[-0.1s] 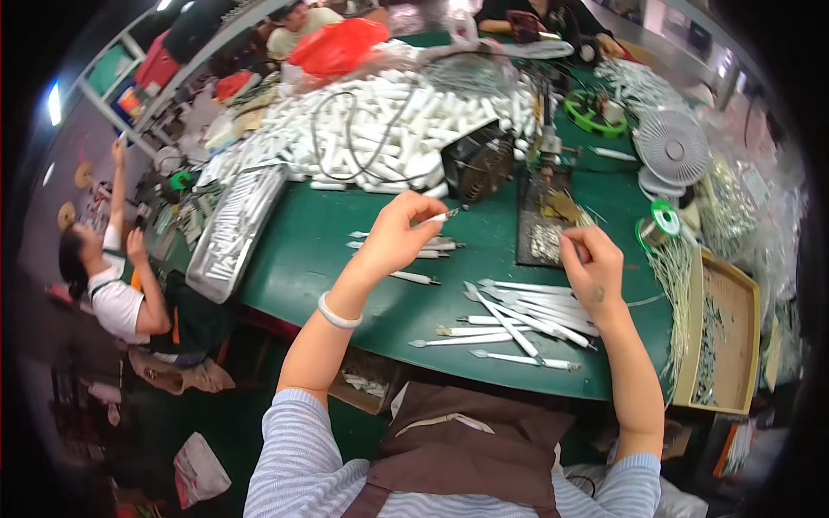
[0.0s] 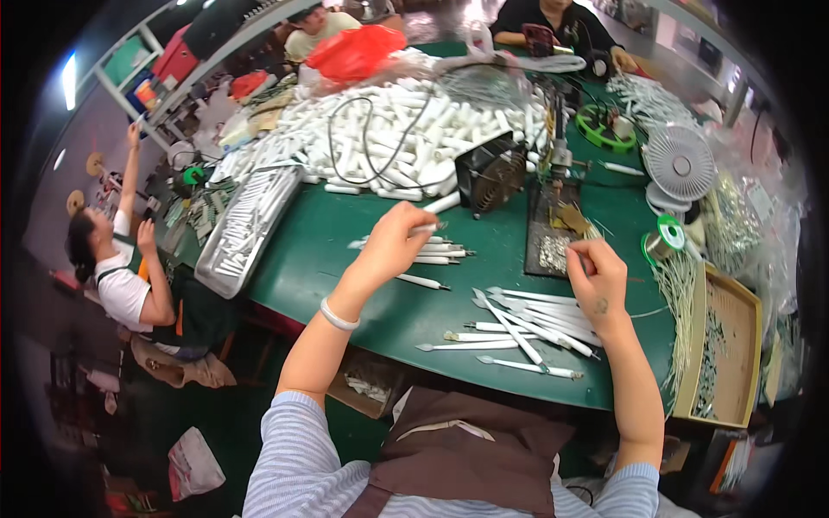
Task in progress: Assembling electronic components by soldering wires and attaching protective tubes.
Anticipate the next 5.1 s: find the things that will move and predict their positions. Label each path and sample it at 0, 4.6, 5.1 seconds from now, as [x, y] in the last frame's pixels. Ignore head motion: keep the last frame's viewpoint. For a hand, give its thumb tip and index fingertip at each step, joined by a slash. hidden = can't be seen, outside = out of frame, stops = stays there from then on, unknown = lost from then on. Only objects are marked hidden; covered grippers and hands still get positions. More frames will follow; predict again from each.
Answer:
white LED taper candle: [414, 232] [382, 240] [382, 240]
thin solder wire: [569, 247] [639, 432] [639, 432]

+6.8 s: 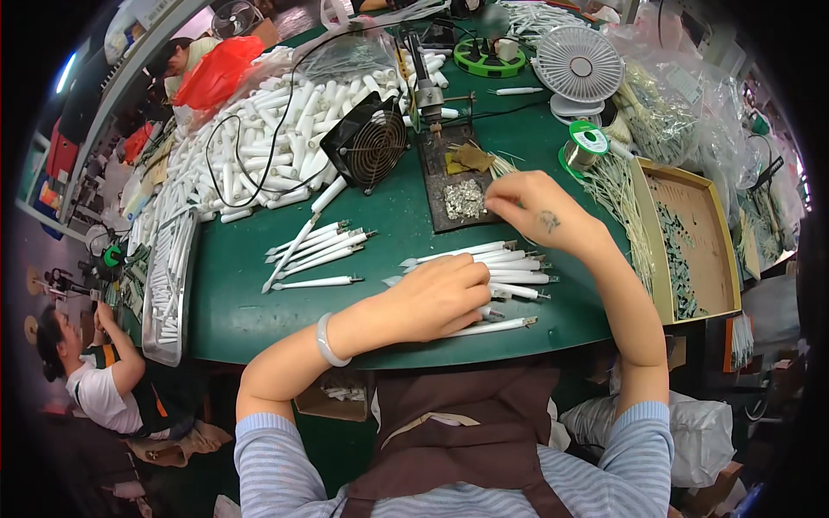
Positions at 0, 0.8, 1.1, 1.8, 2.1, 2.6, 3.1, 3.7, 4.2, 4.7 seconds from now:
white LED taper candle: [484, 311] [442, 223] [441, 225] [434, 231] [434, 233] [428, 217] [431, 209] stops
thin solder wire: [486, 202] [467, 205] [466, 212] [465, 221] [462, 219] [468, 187] [463, 186] [459, 182] stops
left hand: [478, 313]/[481, 300] [451, 226]/[450, 217] [451, 226]/[450, 218] [447, 221]/[446, 226] [446, 222]/[443, 226] [443, 205]/[444, 208] [441, 191]/[442, 196] [439, 184]/[442, 188] stops
right hand: [494, 208]/[499, 205] [475, 214]/[467, 201] [473, 219]/[464, 207] [464, 231]/[463, 219] [462, 228]/[468, 216] [473, 195]/[476, 190] [469, 195]/[471, 189] [466, 188]/[468, 183] stops

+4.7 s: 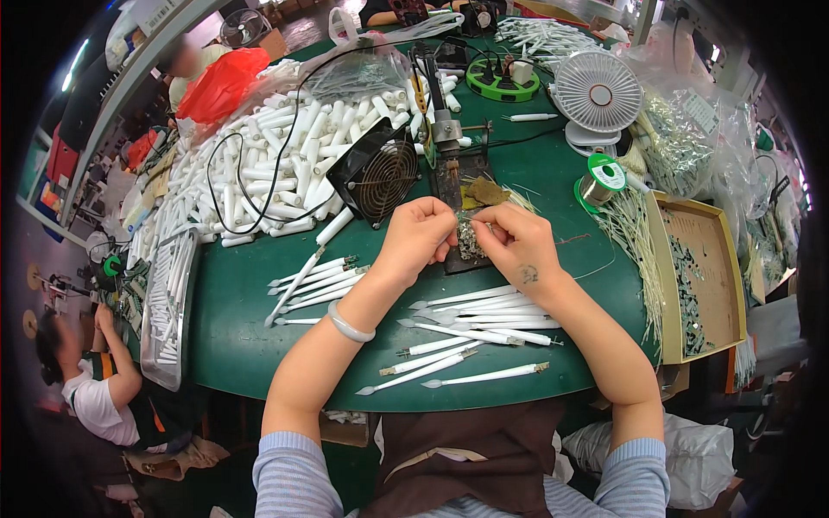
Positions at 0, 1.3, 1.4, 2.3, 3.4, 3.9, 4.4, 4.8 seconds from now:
white LED taper candle: [440, 241] [411, 264] [409, 266] [461, 271] [453, 268] [446, 274] [447, 275] [440, 289]
thin solder wire: [471, 220] [500, 228] [500, 229] [496, 266] [487, 267] [482, 266] [485, 258] [486, 259]
left hand: [451, 218]/[453, 223] [421, 247]/[422, 250] [419, 250]/[419, 253] [469, 269]/[469, 261] [463, 266]/[461, 258] [464, 258]/[464, 259] stops
right hand: [479, 227]/[481, 221] [501, 234]/[505, 232] [502, 236]/[505, 234] [504, 270]/[500, 263] [490, 267]/[481, 258] [491, 266]/[482, 260] [486, 262]/[484, 247] [485, 262]/[481, 248]

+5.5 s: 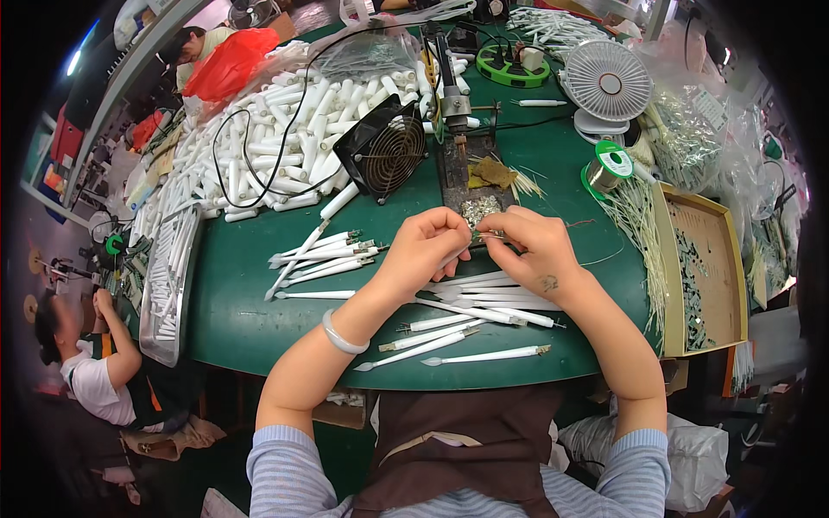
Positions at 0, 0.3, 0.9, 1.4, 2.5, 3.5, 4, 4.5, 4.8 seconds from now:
white LED taper candle: [443, 264] [443, 262] [444, 262] [443, 264] [441, 261] [433, 259] [432, 235] stops
thin solder wire: [490, 234] [489, 236] [485, 243] [485, 241] [486, 240] [487, 213] [485, 202] stops
left hand: [466, 234]/[467, 237] [464, 231]/[466, 235] [466, 235]/[467, 235] [465, 235]/[465, 236] [469, 234]/[467, 234] [458, 230]/[455, 231] [461, 206]/[455, 207] [463, 198]/[458, 201] [464, 198]/[457, 198]
right hand: [491, 236]/[485, 227] [489, 238]/[483, 226] [486, 248]/[476, 230] [485, 244]/[481, 232] [485, 244]/[487, 233] [484, 221]/[490, 214] [489, 207]/[493, 203] stops

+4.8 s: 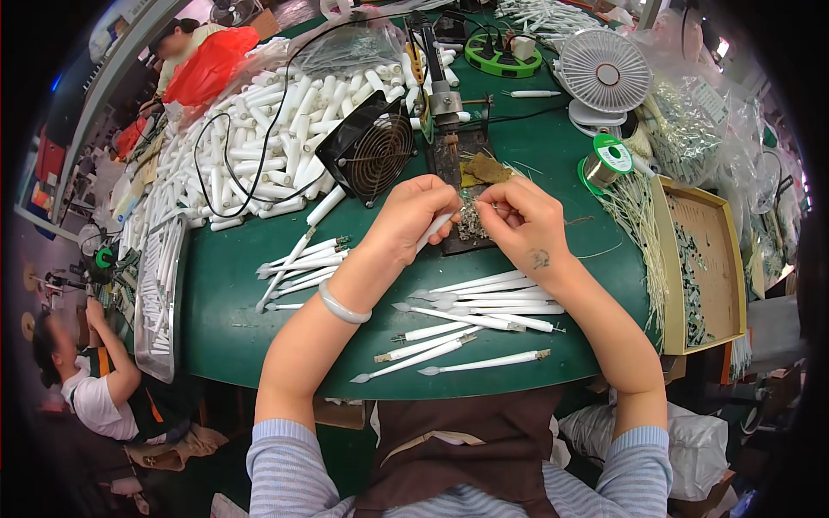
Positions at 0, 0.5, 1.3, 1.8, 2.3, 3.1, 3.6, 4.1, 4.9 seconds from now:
white LED taper candle: [425, 237] [425, 239] [419, 240] [407, 259] [337, 258] [318, 251] stops
white LED taper candle: hidden hidden hidden hidden hidden [450, 235] [392, 225] [453, 298] [455, 314]
thin solder wire: [477, 199] [478, 204] [481, 199] [495, 202] [529, 265] [502, 216] [473, 277] [498, 236] [499, 254]
left hand: [456, 199]/[449, 200] [453, 202]/[447, 204] [448, 198]/[445, 203] [434, 209]/[430, 211] [356, 252]/[350, 242] [459, 231]/[459, 227] [341, 186]/[349, 180] [466, 252]/[459, 237] [476, 265]/[473, 252]
right hand: [483, 206]/[488, 201] [482, 208]/[486, 204] [485, 205]/[489, 201] [499, 208]/[504, 206] [542, 265]/[542, 261] [499, 227]/[501, 220] [466, 291]/[471, 274] [507, 238]/[499, 221] [495, 257]/[497, 244]

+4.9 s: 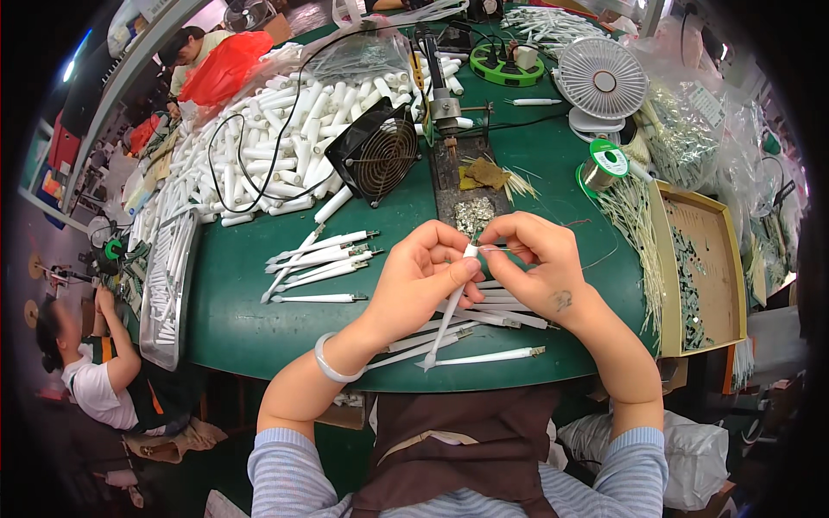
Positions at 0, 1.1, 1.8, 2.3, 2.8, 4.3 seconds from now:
white LED taper candle: [451, 306] [438, 307] [436, 300] stops
thin solder wire: [492, 249] [491, 243] [500, 230] [488, 251] stops
right hand: [489, 252]/[491, 239] [488, 251]/[495, 240] [502, 233]/[499, 219] [489, 252]/[484, 241] [487, 252]/[488, 243] [487, 250]/[483, 236]

